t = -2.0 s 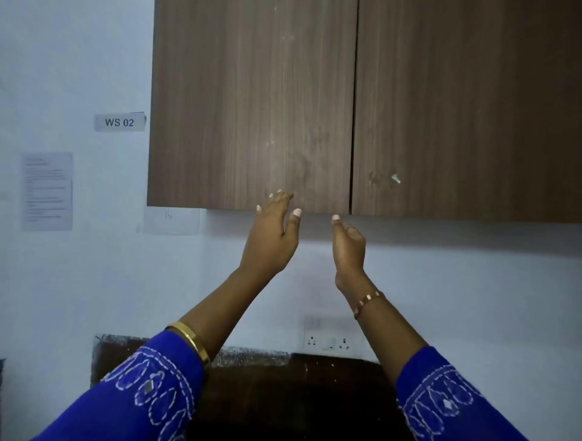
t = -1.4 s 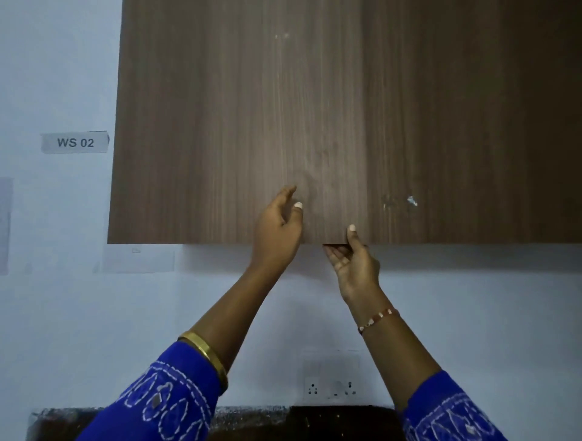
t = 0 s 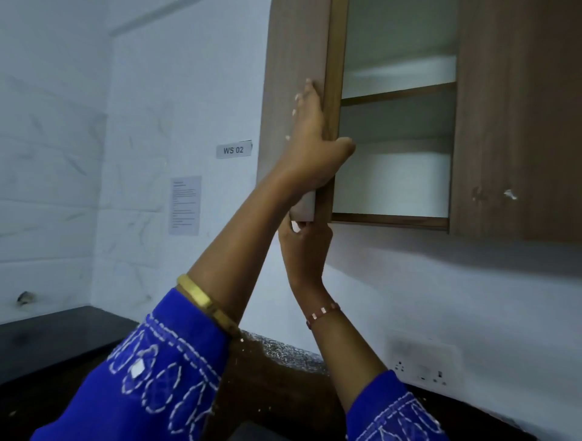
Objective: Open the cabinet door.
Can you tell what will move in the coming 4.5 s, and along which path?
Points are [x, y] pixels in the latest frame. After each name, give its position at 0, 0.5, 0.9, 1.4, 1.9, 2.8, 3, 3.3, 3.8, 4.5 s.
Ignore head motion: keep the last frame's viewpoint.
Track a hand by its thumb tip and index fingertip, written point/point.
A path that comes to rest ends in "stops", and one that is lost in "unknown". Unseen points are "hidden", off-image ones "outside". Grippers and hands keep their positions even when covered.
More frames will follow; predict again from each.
wooden cabinet door (left-hinged): [296, 91] [168, 86] [121, 84] [124, 93] [139, 107] stops
wooden cabinet door (right-hinged): [523, 114] [523, 114] [523, 114] [523, 114] [523, 114] [523, 114] [528, 127] [536, 127] outside hidden
left hand: [346, 144]/[306, 82] [134, 129]/[150, 92] [50, 133]/[60, 113] [41, 148]/[24, 89] [240, 184]/[238, 138] [444, 190]/[434, 170] [463, 176]/[463, 165] [478, 170]/[470, 164] outside unknown
right hand: [284, 206]/[298, 189] [158, 198]/[187, 165] [115, 215]/[129, 177] [126, 221]/[143, 190] [278, 232]/[296, 201] [467, 242]/[481, 188] [477, 240]/[479, 196] [484, 237]/[491, 188] [575, 228]/outside unknown

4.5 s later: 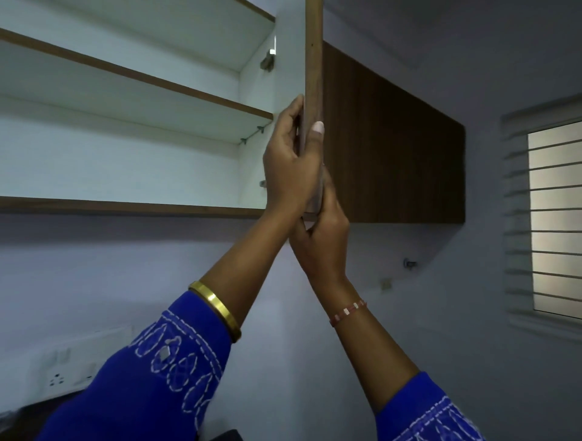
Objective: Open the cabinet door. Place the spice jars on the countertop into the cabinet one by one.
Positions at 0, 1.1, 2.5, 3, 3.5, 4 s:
wooden cabinet door (right-hinged): [305, 86] [365, 134] [271, 191] hidden hidden hidden
left hand: [316, 123]/[296, 97] [411, 180]/[409, 150] outside outside outside outside
right hand: [287, 198]/[321, 163] [412, 212]/[426, 199] [43, 267]/[83, 236] outside outside outside

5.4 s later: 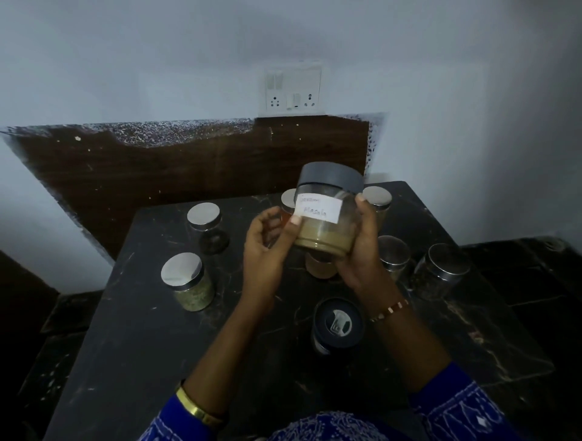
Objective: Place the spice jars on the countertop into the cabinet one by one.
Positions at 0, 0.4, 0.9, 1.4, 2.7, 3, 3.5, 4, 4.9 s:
grey-lidded Garam Masala jar: [326, 209] [326, 209] [347, 193] [297, 125] outside outside outside outside outside
left hand: [298, 222]/[288, 207] [316, 226]/[300, 202] [329, 201]/[311, 186] [274, 140]/[260, 124] outside outside outside outside [319, 254]/[328, 244]
right hand: [350, 199]/[320, 203] [356, 187]/[336, 191] [360, 192]/[352, 182] [318, 123]/[301, 116] outside outside outside outside [324, 312]/[329, 277]

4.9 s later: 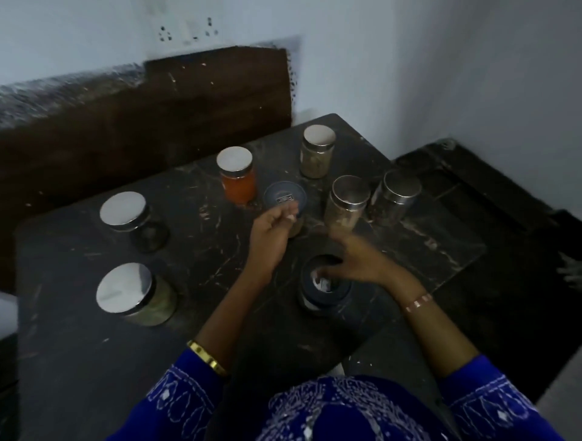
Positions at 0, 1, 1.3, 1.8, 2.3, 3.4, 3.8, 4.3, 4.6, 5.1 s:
grey-lidded Black Pepper jar: [324, 286] [218, 46] outside outside outside hidden hidden hidden hidden hidden
left hand: [291, 217]/[295, 203] [258, 96]/[193, 21] outside outside outside unknown
right hand: [314, 276]/[307, 237] [195, 18]/outside outside outside outside unknown

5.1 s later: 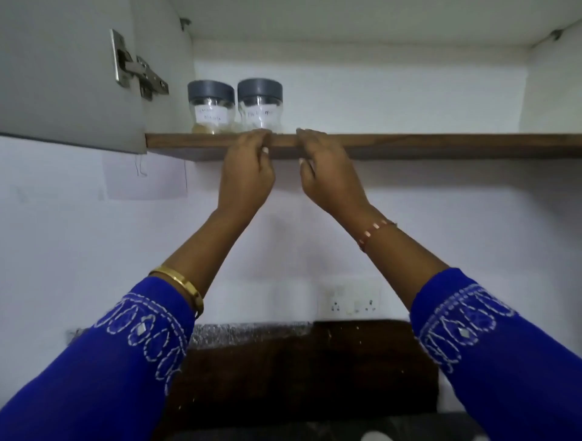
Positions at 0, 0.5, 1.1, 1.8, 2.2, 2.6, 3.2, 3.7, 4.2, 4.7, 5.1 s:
steel-lidded Cinnamon jar with brown powder: outside outside outside outside outside outside outside [425, 435] [409, 234] [350, 79] [310, 93]
left hand: [262, 148]/[267, 130] [394, 332]/[396, 303] outside outside outside outside outside/[381, 425] outside/[388, 412] [375, 239]/[348, 210] [332, 89]/[332, 72] [302, 103]/[288, 81]
right hand: [307, 160]/[302, 132] [446, 373]/[447, 335] outside outside outside outside/[491, 433] outside/[422, 427] [452, 438]/[423, 415] [421, 239]/[406, 221] [354, 78]/[360, 72] [311, 92]/[325, 89]

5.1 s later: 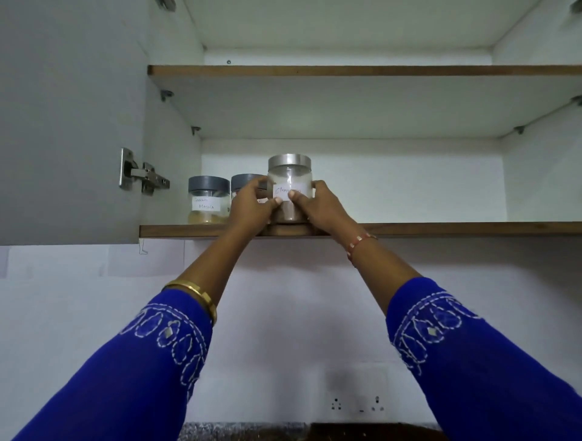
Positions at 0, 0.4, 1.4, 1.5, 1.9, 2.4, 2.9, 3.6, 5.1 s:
steel-lidded glass jar with dark whole spice: outside outside outside outside outside outside outside outside [393, 390]
left hand: [281, 200]/[271, 180] [275, 216]/[283, 198] [270, 210]/[277, 197] [270, 215]/[278, 202] [340, 326]/[348, 303] outside outside outside [362, 411]/[358, 382]
right hand: [289, 190]/[306, 185] [305, 211]/[312, 199] [315, 208]/[311, 197] [317, 222]/[311, 209] [385, 359]/[385, 323] outside unknown

